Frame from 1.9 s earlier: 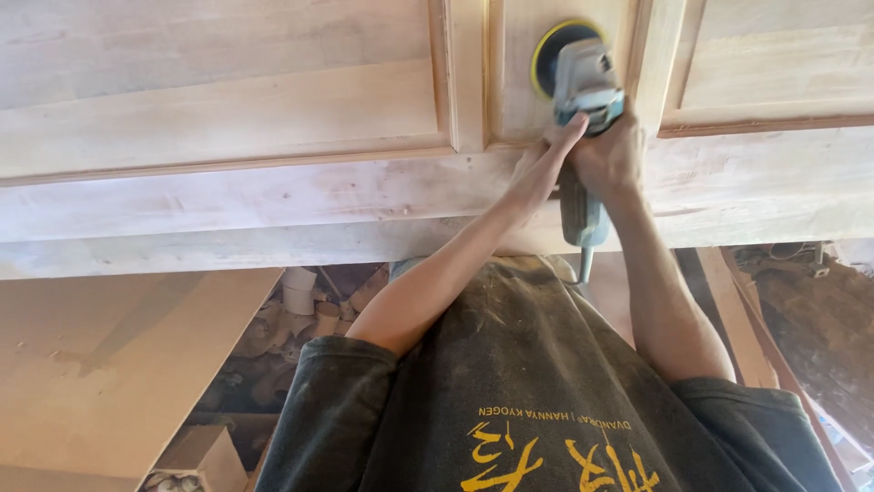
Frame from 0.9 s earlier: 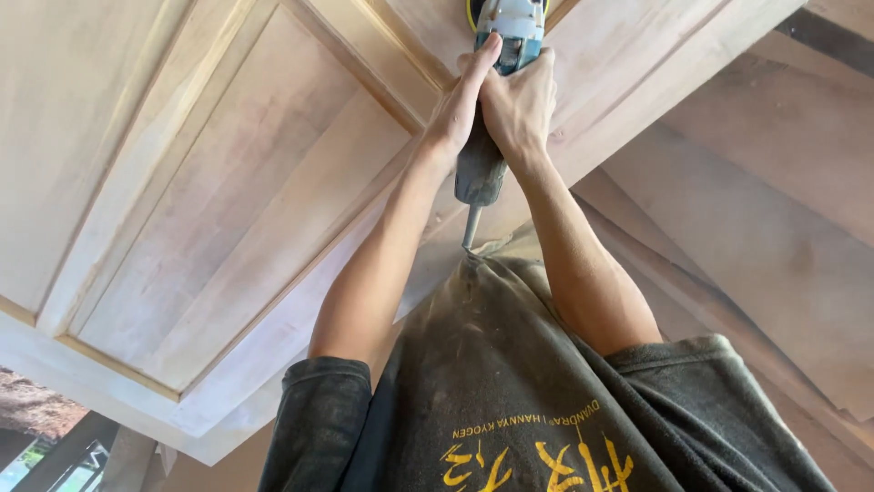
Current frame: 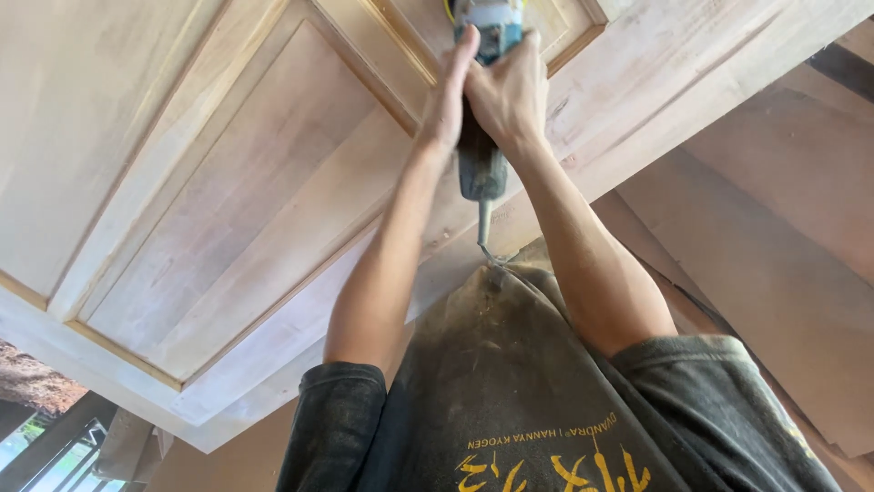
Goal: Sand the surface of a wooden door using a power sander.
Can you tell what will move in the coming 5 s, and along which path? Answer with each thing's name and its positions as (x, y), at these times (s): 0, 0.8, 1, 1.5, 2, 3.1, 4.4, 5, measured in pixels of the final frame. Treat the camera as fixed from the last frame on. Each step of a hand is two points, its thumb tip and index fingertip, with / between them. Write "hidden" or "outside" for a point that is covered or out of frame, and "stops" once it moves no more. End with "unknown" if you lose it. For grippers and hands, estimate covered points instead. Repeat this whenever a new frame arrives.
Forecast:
teal and silver power sander with yellow-rimmed disc: (486, 61) (490, 111) (449, 109) (388, 53) (468, 103) (518, 134) (510, 139) (518, 135)
left hand: (472, 42)/(480, 42) (469, 103)/(502, 120) (425, 104)/(468, 129) (335, 9)/(361, 9) (450, 93)/(474, 94) (496, 218)/(462, 187) (486, 221)/(451, 197) (492, 218)/(462, 192)
right hand: (448, 50)/(499, 51) (454, 114)/(492, 84) (417, 113)/(454, 91) (363, 21)/(396, 14) (434, 95)/(478, 88) (540, 116)/(495, 127) (535, 129)/(489, 134) (538, 125)/(496, 133)

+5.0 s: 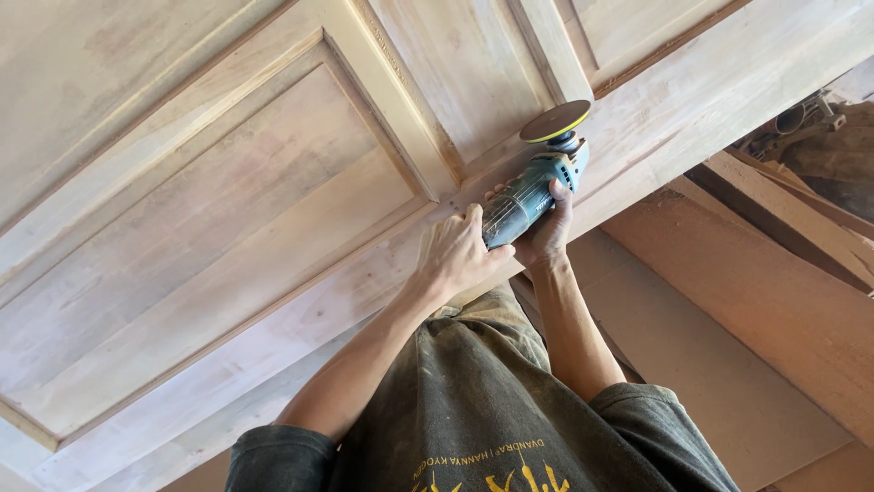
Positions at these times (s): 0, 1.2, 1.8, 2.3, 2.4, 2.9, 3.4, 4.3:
teal and silver power sander with yellow-rimmed disc: (537, 183) (413, 198) (339, 208) (334, 171) (329, 159) (305, 165) (235, 219) (225, 224)
left hand: (508, 252)/(478, 226) (370, 187)/(408, 186) (290, 196)/(339, 199) (293, 166)/(339, 154) (287, 158)/(332, 139) (257, 169)/(305, 138) (181, 229)/(224, 193) (177, 248)/(233, 199)
right hand: (555, 177)/(514, 179) (386, 220)/(416, 189) (327, 232)/(347, 190) (310, 181)/(347, 159) (307, 166)/(343, 147) (277, 177)/(321, 150) (211, 232)/(249, 199) (215, 242)/(229, 200)

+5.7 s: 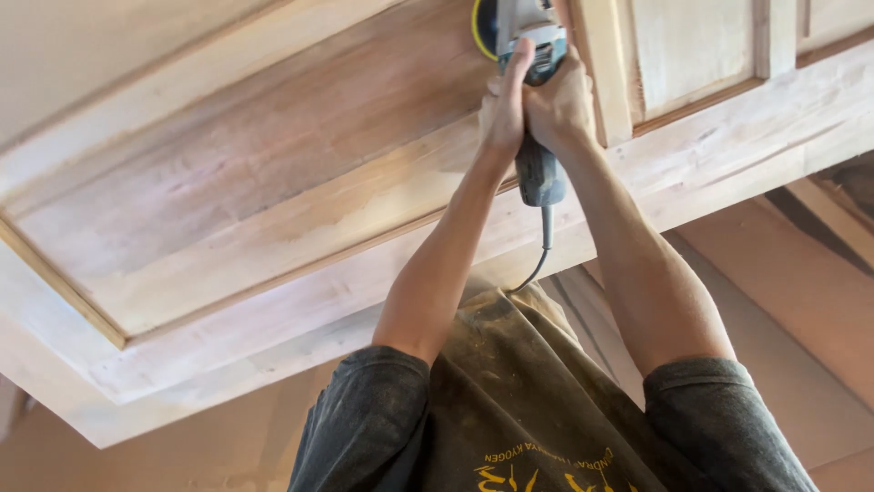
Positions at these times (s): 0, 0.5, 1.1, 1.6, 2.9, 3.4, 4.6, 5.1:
teal and silver power sander with yellow-rimmed disc: (534, 74) (546, 67) (539, 69) (348, 133) (112, 237) (136, 258) (281, 192) (229, 193)
left hand: (527, 54)/(535, 76) (541, 38)/(529, 39) (527, 45)/(525, 52) (291, 136)/(358, 125) (28, 284)/(116, 214) (69, 296)/(148, 232) (197, 218)/(300, 187) (153, 228)/(245, 179)
right hand: (502, 77)/(542, 54) (513, 60)/(556, 60) (505, 79)/(546, 56) (335, 146)/(360, 112) (113, 251)/(124, 212) (128, 279)/(144, 237) (282, 187)/(292, 155) (232, 196)/(229, 166)

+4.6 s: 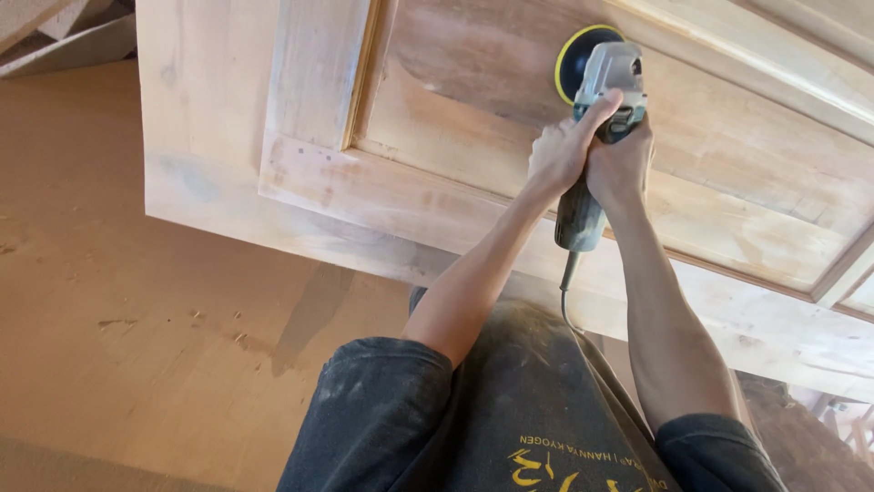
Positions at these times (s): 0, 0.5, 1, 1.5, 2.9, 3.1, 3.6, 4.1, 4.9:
teal and silver power sander with yellow-rimmed disc: (601, 131) (554, 92) (517, 83) (480, 136) (543, 141) (611, 160) (521, 116) (545, 110) (437, 116)
left hand: (613, 103)/(604, 139) (545, 72)/(559, 92) (495, 64)/(525, 81) (456, 116)/(490, 141) (532, 120)/(549, 154) (633, 136)/(613, 174) (502, 113)/(531, 135) (528, 119)/(562, 110) (408, 123)/(453, 131)
right hand: (580, 124)/(607, 109) (528, 93)/(555, 71) (492, 88)/(519, 63) (456, 142)/(493, 124) (525, 147)/(552, 119) (588, 149)/(617, 142) (502, 127)/(526, 101) (532, 130)/(538, 78) (418, 124)/(440, 96)

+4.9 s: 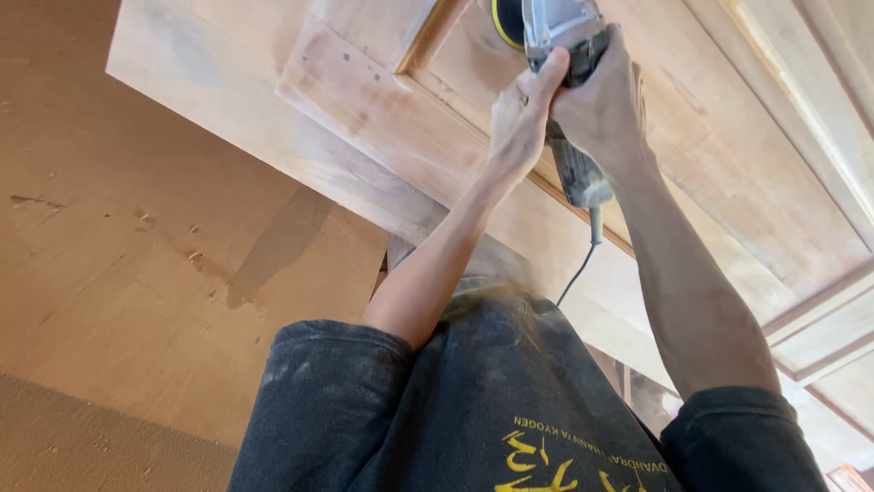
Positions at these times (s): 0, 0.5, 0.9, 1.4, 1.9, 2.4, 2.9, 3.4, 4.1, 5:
teal and silver power sander with yellow-rimmed disc: (572, 74) (546, 76) (546, 78) (550, 52) (555, 77) (698, 205) (644, 123) (640, 119) (636, 130) (717, 211)
left hand: (560, 68)/(570, 99) (530, 64)/(542, 105) (534, 64)/(549, 96) (538, 29)/(540, 81) (551, 51)/(541, 94) (741, 207)/(682, 215) (653, 110)/(625, 142) (653, 107)/(614, 149) (646, 117)/(621, 137) (758, 209)/(690, 225)
right hand: (538, 71)/(580, 50) (522, 81)/(560, 58) (519, 82)/(556, 65) (527, 43)/(566, 29) (522, 66)/(569, 59) (683, 180)/(707, 184) (615, 116)/(657, 104) (613, 109)/(650, 99) (607, 119)/(648, 100) (702, 192)/(707, 190)

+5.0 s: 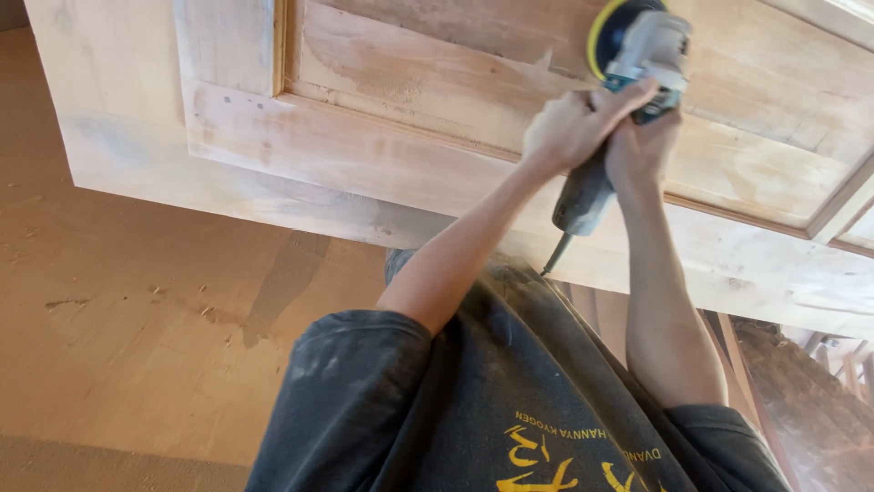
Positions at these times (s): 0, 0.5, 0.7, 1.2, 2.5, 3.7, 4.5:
teal and silver power sander with yellow-rimmed disc: (628, 109) (561, 59) (635, 88) (555, 45) (495, 34) (667, 91) (763, 105)
left hand: (640, 94)/(613, 136) (563, 44)/(539, 76) (655, 72)/(621, 103) (562, 30)/(526, 64) (488, 14)/(484, 45) (692, 71)/(637, 114) (797, 85)/(735, 95)
right hand: (608, 95)/(621, 88) (525, 49)/(572, 38) (609, 68)/(643, 60) (514, 34)/(565, 31) (466, 33)/(504, 22) (634, 82)/(663, 88) (748, 86)/(764, 106)

